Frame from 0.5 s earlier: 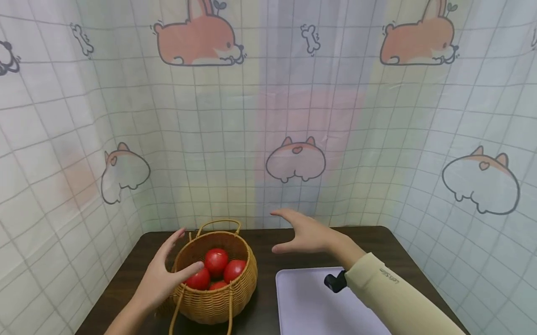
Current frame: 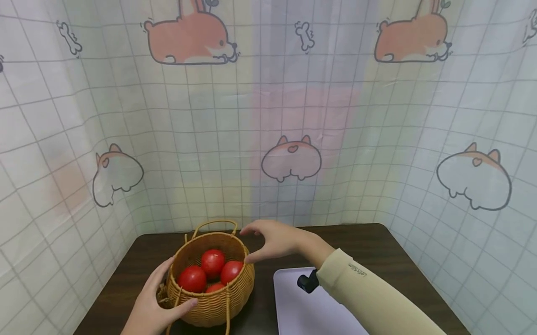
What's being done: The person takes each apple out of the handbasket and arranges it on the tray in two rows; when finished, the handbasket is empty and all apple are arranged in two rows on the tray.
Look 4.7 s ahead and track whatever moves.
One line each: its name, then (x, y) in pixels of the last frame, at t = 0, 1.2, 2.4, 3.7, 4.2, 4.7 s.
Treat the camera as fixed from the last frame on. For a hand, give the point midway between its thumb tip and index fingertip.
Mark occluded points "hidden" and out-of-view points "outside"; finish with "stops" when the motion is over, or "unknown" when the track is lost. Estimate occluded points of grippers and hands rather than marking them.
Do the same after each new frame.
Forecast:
red apple: (192, 279) (192, 279) (192, 280) (190, 278) (198, 263) (209, 255)
left hand: (189, 269) (186, 275) stops
right hand: (242, 244) (195, 265) (190, 272) (190, 271) (201, 259) (212, 248)

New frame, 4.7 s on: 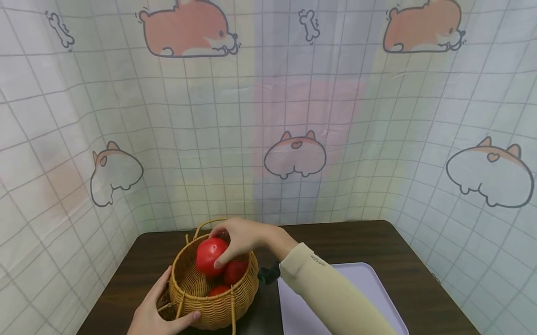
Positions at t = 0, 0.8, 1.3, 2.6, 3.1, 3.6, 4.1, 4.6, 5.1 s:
red apple: (211, 257) (260, 245) (289, 259) (302, 280) (293, 271) stops
left hand: (187, 281) (187, 281) (187, 277) (187, 277) (187, 272) (188, 268) (189, 268) stops
right hand: (214, 248) (262, 239) (290, 253) (304, 272) (304, 263) (299, 252) (276, 233) (250, 226) (220, 233)

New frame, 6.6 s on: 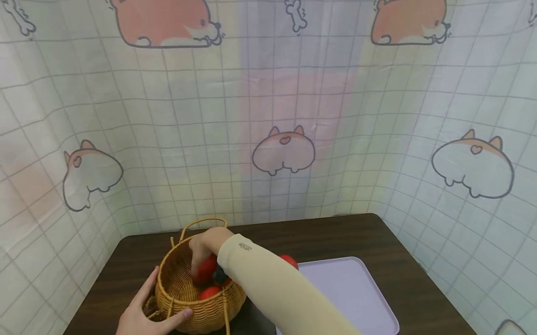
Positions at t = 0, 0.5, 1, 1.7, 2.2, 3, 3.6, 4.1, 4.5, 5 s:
red apple: (205, 270) (196, 276) (196, 268) (204, 260) (215, 255) (263, 257) (304, 261) (320, 273) (322, 276) (310, 272)
right hand: (197, 263) (196, 273) (196, 263) (202, 254) (213, 250) (259, 247) (298, 251) (313, 263) stops

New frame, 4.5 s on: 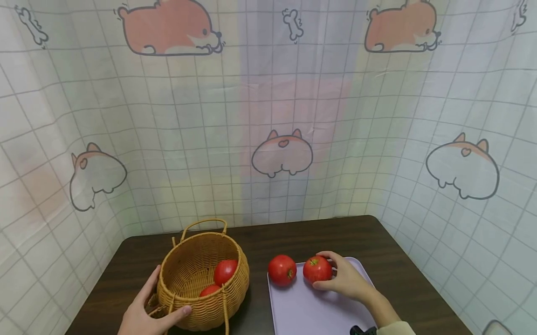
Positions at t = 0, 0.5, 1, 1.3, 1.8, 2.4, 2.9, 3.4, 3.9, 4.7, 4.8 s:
red apple: (317, 271) (303, 258) stops
red apple: (225, 272) (225, 272) (225, 272) (225, 272) (225, 272) (225, 272) (225, 272) (225, 272) (225, 272) (216, 268) (213, 270)
right hand: (312, 265) (312, 261) (299, 247) (282, 235) (258, 229) (218, 236) (194, 251) (194, 266) (211, 270) (217, 272) (211, 271)

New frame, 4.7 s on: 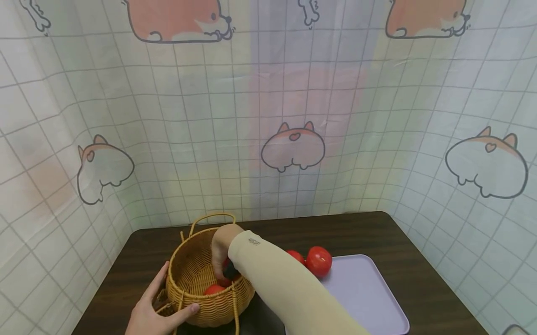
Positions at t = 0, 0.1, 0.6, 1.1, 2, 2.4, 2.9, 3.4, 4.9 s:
red apple: (227, 269) (224, 271) (206, 257) (209, 251) (225, 246) (241, 240) (278, 242) (322, 241) (360, 264)
right hand: (226, 269) (220, 267) (201, 251) (203, 244) (221, 238) (236, 232) (272, 232) (317, 232) (353, 254)

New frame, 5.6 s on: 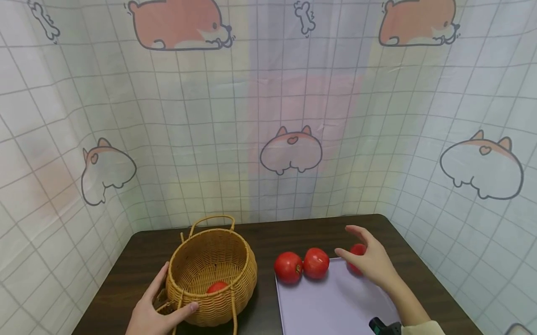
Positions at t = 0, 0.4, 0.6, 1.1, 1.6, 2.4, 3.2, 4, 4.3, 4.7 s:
red apple: (217, 287) (217, 287) (217, 287) (217, 287) (217, 287) (217, 287) (219, 288) (210, 280) (210, 271) (216, 256)
right hand: (337, 235) (303, 222) (285, 220) (235, 229) (206, 248) (213, 276) (217, 289) (208, 270) (211, 266) (214, 249)

